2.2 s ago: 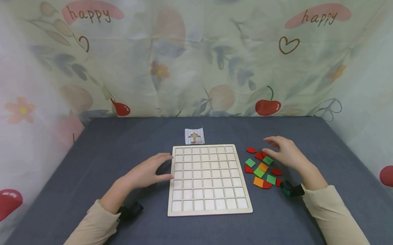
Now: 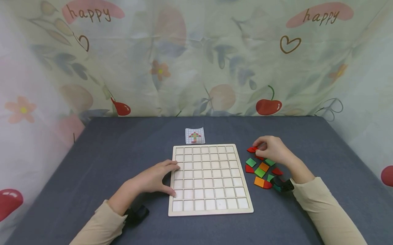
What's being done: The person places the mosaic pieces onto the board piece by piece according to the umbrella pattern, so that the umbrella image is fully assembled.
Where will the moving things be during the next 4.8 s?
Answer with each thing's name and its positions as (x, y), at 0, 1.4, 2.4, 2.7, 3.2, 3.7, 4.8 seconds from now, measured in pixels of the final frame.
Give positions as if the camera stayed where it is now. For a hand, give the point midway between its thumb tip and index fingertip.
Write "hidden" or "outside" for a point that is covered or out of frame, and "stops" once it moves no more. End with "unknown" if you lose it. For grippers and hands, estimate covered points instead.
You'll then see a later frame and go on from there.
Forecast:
red triangle tile: (255, 148) (213, 154) (206, 158) stops
right hand: (253, 149) (213, 153) (206, 157) (205, 157) (215, 150) (244, 144) (248, 147)

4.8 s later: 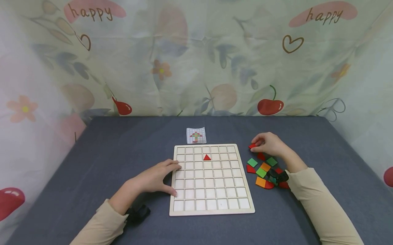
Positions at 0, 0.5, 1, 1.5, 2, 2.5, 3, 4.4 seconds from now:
red quarter-circle tile: (253, 146) (245, 147) (234, 153) (223, 159) (219, 163) (217, 164) stops
right hand: (250, 147) (241, 147) (231, 152) (223, 156) (219, 159) (217, 160) (217, 161) (247, 167)

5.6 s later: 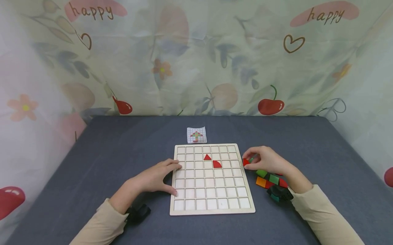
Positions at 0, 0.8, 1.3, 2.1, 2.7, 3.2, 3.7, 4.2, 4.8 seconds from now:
red quarter-circle tile: (246, 163) (237, 165) (232, 169) (227, 172) stops
green square tile: (253, 163) (253, 163) (253, 163) (253, 163) (253, 163) (253, 163) (253, 163) (253, 162) (246, 159)
right hand: (243, 162) (234, 165) (229, 169) (224, 171) (225, 170) (244, 157) (250, 160) (249, 162) (243, 159)

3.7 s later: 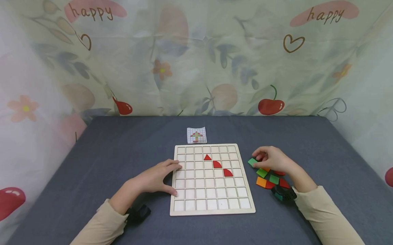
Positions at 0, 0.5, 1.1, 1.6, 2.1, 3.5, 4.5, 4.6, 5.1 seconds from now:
green square tile: (253, 162) (253, 162) (246, 159) (232, 161) (219, 163) (208, 164) stops
right hand: (250, 160) (249, 162) (243, 159) (231, 161) (218, 162) (207, 164) (246, 160) (250, 163) (260, 171)

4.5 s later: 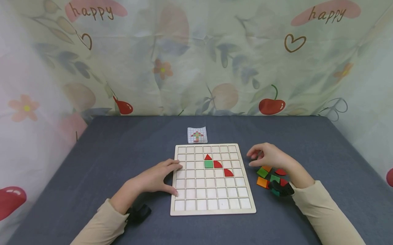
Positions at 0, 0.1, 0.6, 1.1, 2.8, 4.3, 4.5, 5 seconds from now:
lime green square tile: (262, 173) (262, 173) (262, 172) (258, 169) (224, 170) (219, 173) stops
right hand: (247, 160) (251, 163) (261, 171) (257, 169) (224, 171) (228, 166) (242, 166) (254, 179)

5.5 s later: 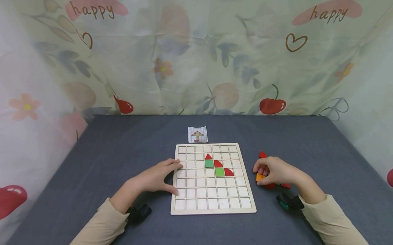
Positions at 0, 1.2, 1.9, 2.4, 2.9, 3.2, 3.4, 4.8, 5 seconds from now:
orange square tile: (260, 178) (233, 166) (216, 168) (212, 171) stops
right hand: (254, 177) (228, 166) (214, 167) (211, 171) (209, 171) (209, 172) (209, 171) (265, 156) (267, 159)

